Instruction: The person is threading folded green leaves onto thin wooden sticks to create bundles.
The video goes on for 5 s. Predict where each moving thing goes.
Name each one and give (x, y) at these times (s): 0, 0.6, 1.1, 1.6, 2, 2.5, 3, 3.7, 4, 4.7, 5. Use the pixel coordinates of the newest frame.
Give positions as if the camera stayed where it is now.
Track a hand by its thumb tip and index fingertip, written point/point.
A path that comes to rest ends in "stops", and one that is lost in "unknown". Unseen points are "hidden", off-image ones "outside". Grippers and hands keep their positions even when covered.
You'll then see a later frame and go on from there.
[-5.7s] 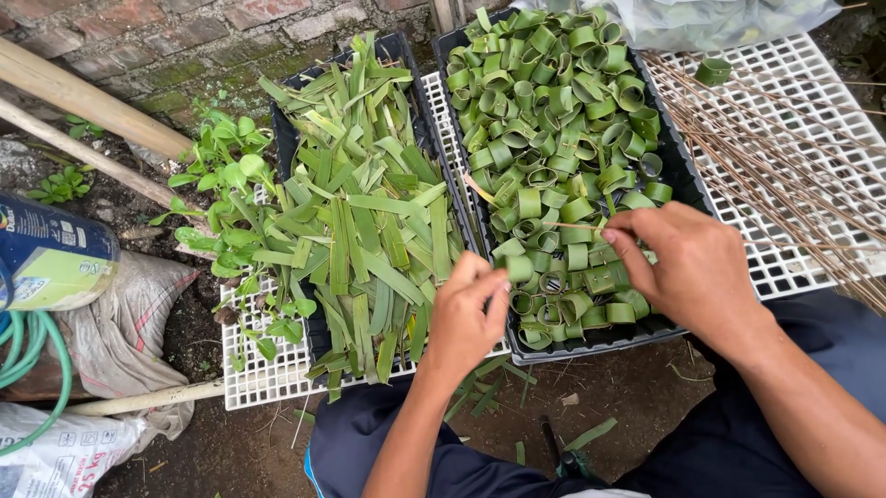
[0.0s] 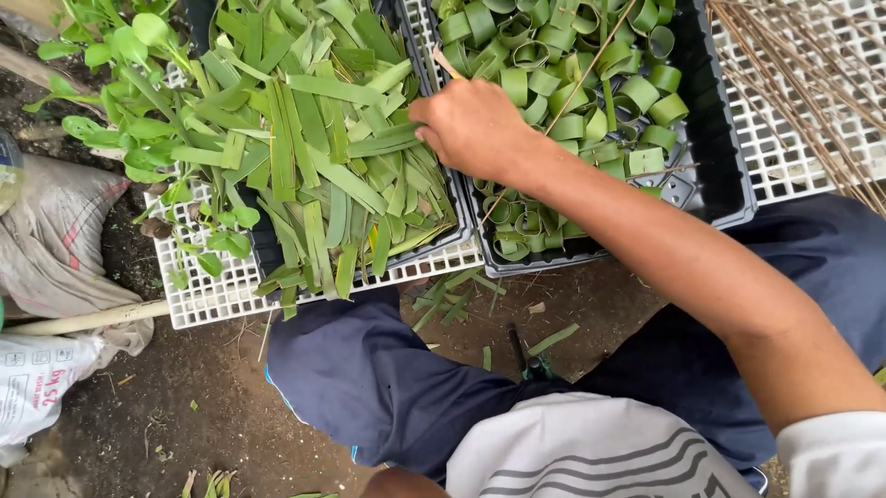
green leaf strip: (388, 140) (387, 146) (411, 145) (501, 203) (489, 226) (496, 225) (493, 215) (516, 225) (510, 228) (514, 215) (507, 211)
right hand: (430, 127)/(428, 126) (432, 140)/(429, 136) (455, 151)/(440, 161) (534, 228)/(503, 218) (537, 245)/(507, 233) (524, 238)/(500, 232) (528, 240)/(510, 239) (528, 241)/(530, 261) (531, 240)/(515, 255) (527, 233)/(521, 242) (523, 232)/(514, 225)

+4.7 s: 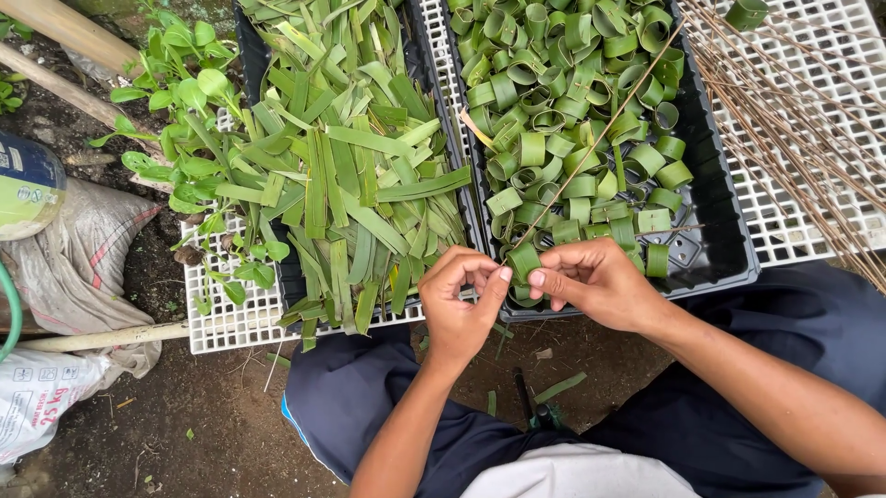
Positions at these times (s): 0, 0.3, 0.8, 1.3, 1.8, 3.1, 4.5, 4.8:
thin wooden stick: (598, 140) (598, 140) (598, 140) (622, 252) (664, 258) (684, 291) (669, 226) (668, 227)
green leaf strip: (523, 261) (517, 258) (448, 231) (471, 239) (488, 247) (511, 254) stops
left hand: (503, 267)/(505, 263) (514, 269)/(519, 263) (455, 242)/(453, 226) (478, 251)/(475, 237) (496, 261)/(493, 244) (505, 259)/(514, 252) (507, 262)/(512, 252) (508, 266)/(514, 254)
right hand: (535, 279)/(530, 287) (532, 278)/(524, 271) (536, 235)/(524, 226) (513, 264)/(507, 259) (522, 252)/(509, 252) (526, 258)/(523, 270) (531, 253)/(527, 257) (526, 257)/(526, 259)

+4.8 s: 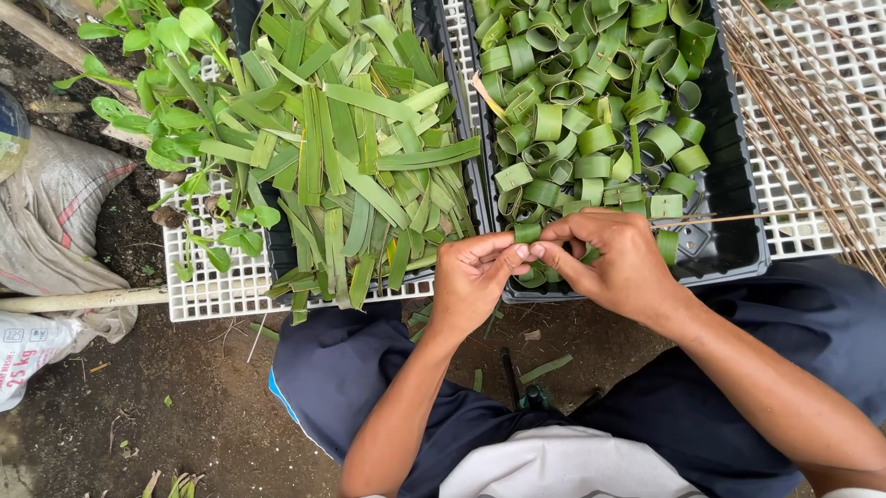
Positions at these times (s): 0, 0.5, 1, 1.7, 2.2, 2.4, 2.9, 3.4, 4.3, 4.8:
thin wooden stick: (703, 221) (702, 215) (701, 212) (699, 205) (699, 201) (699, 200) (696, 203) (700, 207) (672, 310) (662, 213)
green leaf strip: (526, 234) (532, 239) (532, 247) (533, 238) (535, 248) (535, 250) (533, 244) (532, 239) (472, 206) (503, 259)
left hand: (520, 252)/(527, 239) (522, 256)/(533, 243) (520, 266)/(532, 250) (523, 260)/(534, 237) (525, 268)/(534, 252) (526, 268)/(535, 253) (525, 264)/(534, 248) (517, 256)/(528, 241) (477, 212)/(470, 200) (507, 282)/(509, 278)
right hand: (542, 244)/(542, 246) (545, 244)/(550, 251) (545, 250)/(549, 257) (547, 241)/(556, 248) (549, 248)/(550, 255) (550, 250)/(552, 256) (550, 245)/(554, 250) (561, 244)/(554, 244) (576, 275)/(560, 255) (610, 242)/(586, 231)

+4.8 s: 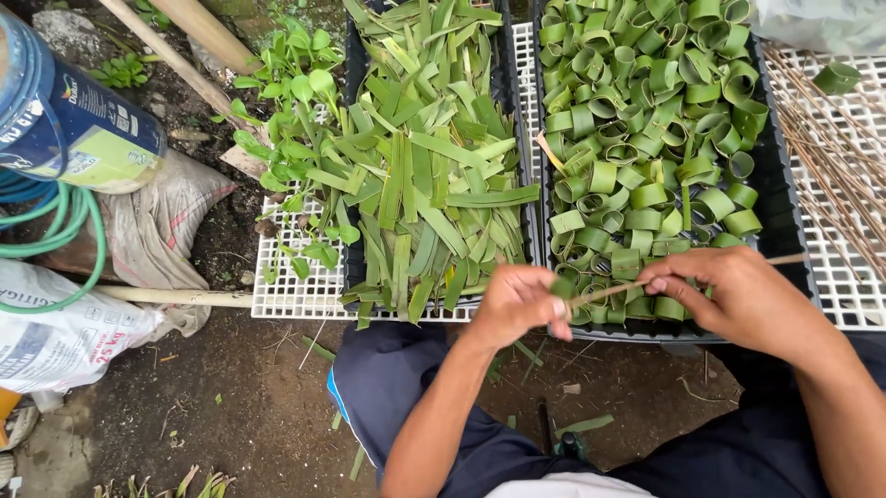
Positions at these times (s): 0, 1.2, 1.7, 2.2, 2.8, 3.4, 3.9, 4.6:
thin wooden stick: (720, 271) (726, 295) (871, 264) outside outside outside outside outside
green leaf strip: (562, 290) (525, 239) hidden hidden hidden hidden hidden hidden
narrow green leaf scrap: (687, 206) (687, 206) (687, 206) hidden hidden (748, 84) hidden hidden
left hand: (563, 312)/(565, 309) (531, 245)/(539, 229) (646, 207)/(643, 158) (663, 236)/(696, 204) (672, 257)/(679, 258) (738, 84)/(742, 75) (806, 169)/(813, 149) (666, 225)/(676, 232)
right hand: (666, 292)/(642, 278) (645, 263)/(651, 285) (819, 192)/(809, 206) (839, 199)/(819, 212) (844, 202)/(829, 224) outside outside outside

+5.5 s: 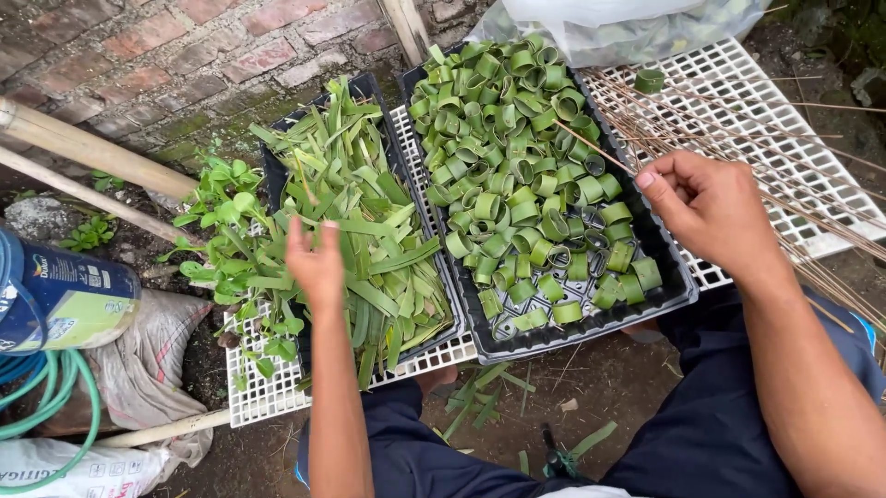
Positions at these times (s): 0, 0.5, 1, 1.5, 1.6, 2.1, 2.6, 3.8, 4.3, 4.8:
yellow dried leaf scrap: (307, 194) (308, 164) stops
left hand: (331, 225)/(297, 219) (539, 294)/(539, 289) (626, 304)/(636, 282) (609, 213)/(589, 227) (563, 167)/(563, 187) (550, 139)/(555, 138) (313, 148)/(303, 131) (551, 255)/(567, 225) (517, 113)/(517, 86) (559, 315)/(588, 282)
right hand: (647, 180)/(646, 183) (634, 186)/(633, 190) (643, 189)/(639, 197) (654, 195)/(649, 199) (654, 194)/(649, 200) (650, 195)/(647, 204) (643, 197)/(641, 204) (638, 202)/(631, 207) (641, 205)/(637, 210) (631, 200)/(628, 206)

